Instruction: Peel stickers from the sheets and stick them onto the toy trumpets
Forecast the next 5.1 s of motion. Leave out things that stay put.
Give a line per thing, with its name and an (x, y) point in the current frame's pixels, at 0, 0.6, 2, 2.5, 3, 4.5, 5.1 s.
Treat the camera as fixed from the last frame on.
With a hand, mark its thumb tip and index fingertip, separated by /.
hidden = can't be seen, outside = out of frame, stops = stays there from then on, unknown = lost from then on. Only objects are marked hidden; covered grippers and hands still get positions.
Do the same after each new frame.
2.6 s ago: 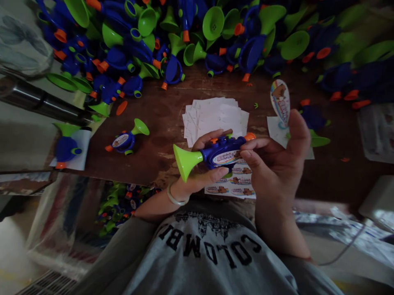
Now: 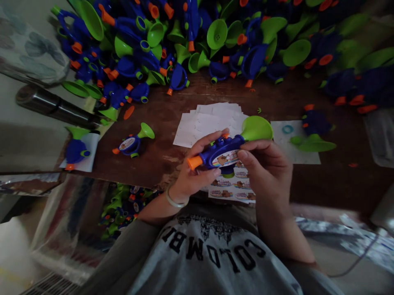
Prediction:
blue toy trumpet with green bell: (224, 151) (223, 150) (113, 140) stops
sheet of oval stickers: (231, 184) (231, 184) (232, 173) (237, 180) (222, 145) (222, 164) (219, 154)
oval cartoon sticker: (226, 158) (226, 156) (113, 139) stops
left hand: (223, 178)/(219, 134) (224, 168)/(221, 135) (177, 162)/(179, 155) (201, 156)/(206, 140) (197, 150)/(196, 136) (205, 155)/(195, 177) (187, 132)/(198, 141)
right hand: (234, 152)/(240, 150) (234, 150)/(237, 147) (241, 185)/(232, 185) (260, 180)/(246, 186) unknown

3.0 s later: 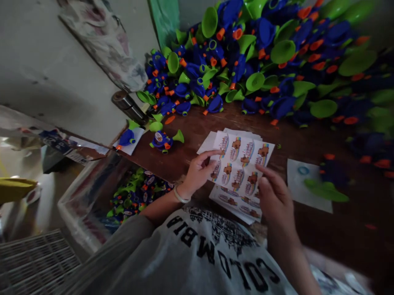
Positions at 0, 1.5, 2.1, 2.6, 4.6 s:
blue toy trumpet with green bell: (169, 107) (169, 107) (169, 107) (169, 107) (223, 159)
sheet of oval stickers: (241, 165) (239, 178) (239, 169) (233, 169) (247, 164)
oval cartoon sticker: hidden hidden hidden (238, 172) (269, 143)
oval cartoon sticker: hidden hidden (260, 176) (251, 152) (342, 137)
left hand: (221, 163)/(221, 152) (229, 167)/(215, 181) (219, 149)/(223, 157) (228, 151)/(226, 163) (219, 159)/(225, 147)

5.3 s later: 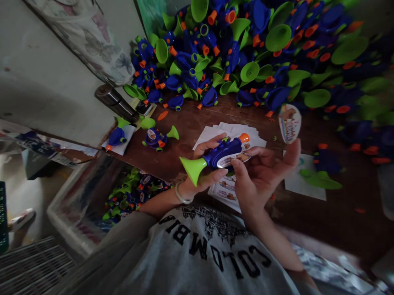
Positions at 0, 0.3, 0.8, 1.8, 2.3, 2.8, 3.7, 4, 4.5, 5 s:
blue toy trumpet with green bell: (220, 154) (220, 152) (224, 152) (222, 154) (220, 152) (232, 156) (241, 159) (242, 159) (243, 156) (201, 145)
oval cartoon sticker: (289, 124) (281, 124) (303, 125) (306, 114) (333, 107) (285, 137) (240, 165) (240, 164) (238, 163) (202, 156)
left hand: (230, 170)/(223, 145) (231, 170)/(224, 144) (229, 170)/(224, 143) (220, 172)/(212, 153) (216, 165)/(213, 145) (241, 192)/(238, 147) (234, 181)/(236, 149) (235, 179)/(235, 148) (232, 174)/(234, 151) (197, 162)/(208, 154)
right hand: (236, 159)/(297, 137) (235, 160)/(297, 138) (231, 161)/(301, 143) (237, 154)/(312, 134) (246, 148)/(317, 129) unknown

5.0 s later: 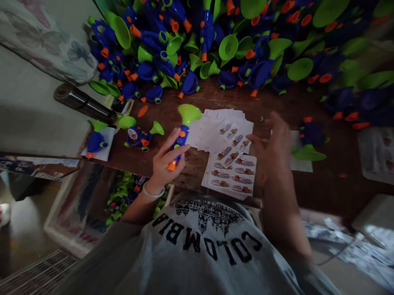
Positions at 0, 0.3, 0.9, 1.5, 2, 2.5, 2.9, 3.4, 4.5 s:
blue toy trumpet with green bell: (182, 139) (154, 140) (157, 145) stops
blue toy trumpet with green bell: (154, 94) (154, 94) (154, 94) (154, 94) (154, 94) (154, 94) (154, 94) hidden (222, 150)
sheet of oval stickers: (230, 142) (231, 141) (221, 145) (212, 146) (212, 141) (219, 139) (232, 134) (227, 123) (227, 123)
oval cartoon sticker: (185, 150) (171, 148) (155, 147) stops
oval cartoon sticker: hidden hidden hidden hidden (225, 196) (254, 132) (236, 152) (229, 164) (313, 109)
oval cartoon sticker: hidden hidden hidden hidden (221, 159) (227, 160) (232, 165) hidden (232, 157)
left hand: (183, 157)/(192, 147) (164, 164)/(171, 152) unknown
right hand: (242, 135)/(269, 111) (229, 145)/(242, 125) (247, 139)/(263, 124) (228, 151)/(225, 148) (236, 175)/(233, 173) (235, 158)/(248, 139) (234, 168)/(229, 168) (227, 177)/(239, 173) (237, 152)/(306, 131)

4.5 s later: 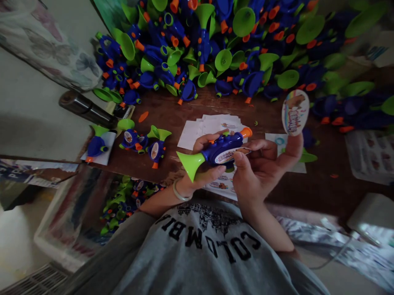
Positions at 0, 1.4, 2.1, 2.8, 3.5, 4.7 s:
blue toy trumpet with green bell: (220, 150) (225, 146) (231, 146) (236, 146) (236, 145) (140, 143)
oval cartoon sticker: hidden hidden (253, 121) (237, 151) (234, 152) hidden
left hand: (228, 171)/(218, 139) (224, 164)/(217, 141) (233, 176)/(227, 140) (230, 171)/(228, 135) (227, 166)/(227, 137) (162, 154)/(157, 141)
right hand: (234, 152)/(291, 131) (237, 143)/(288, 116) (221, 167)/(252, 144) (240, 151)/(247, 152) (238, 150)/(244, 151) (220, 141)/(236, 120)

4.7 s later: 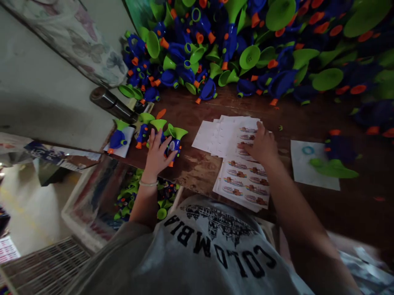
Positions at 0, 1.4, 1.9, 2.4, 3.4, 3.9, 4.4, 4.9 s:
blue toy trumpet with green bell: (207, 89) (207, 89) (207, 89) (207, 89) (207, 89) (210, 76) (221, 100) (246, 154)
sheet of oval stickers: (241, 138) (249, 157) (249, 158) (247, 160) (248, 146) (248, 146) (248, 146) hidden
oval cartoon sticker: hidden hidden (256, 180) (267, 142) (255, 180) (258, 172) (308, 152) (305, 127)
left hand: (176, 152)/(173, 139) (250, 156)/(257, 147) (247, 149)/(251, 139) (248, 146)/(251, 136) (249, 115)/(253, 107) (212, 94)/(214, 79) unknown
right hand: (237, 144)/(258, 122) (249, 160)/(248, 159) (239, 179)/(236, 187) (250, 169)/(262, 154) (251, 186)/(251, 188) (252, 181)/(250, 178) (270, 184)/(326, 160) (261, 160)/(325, 135)

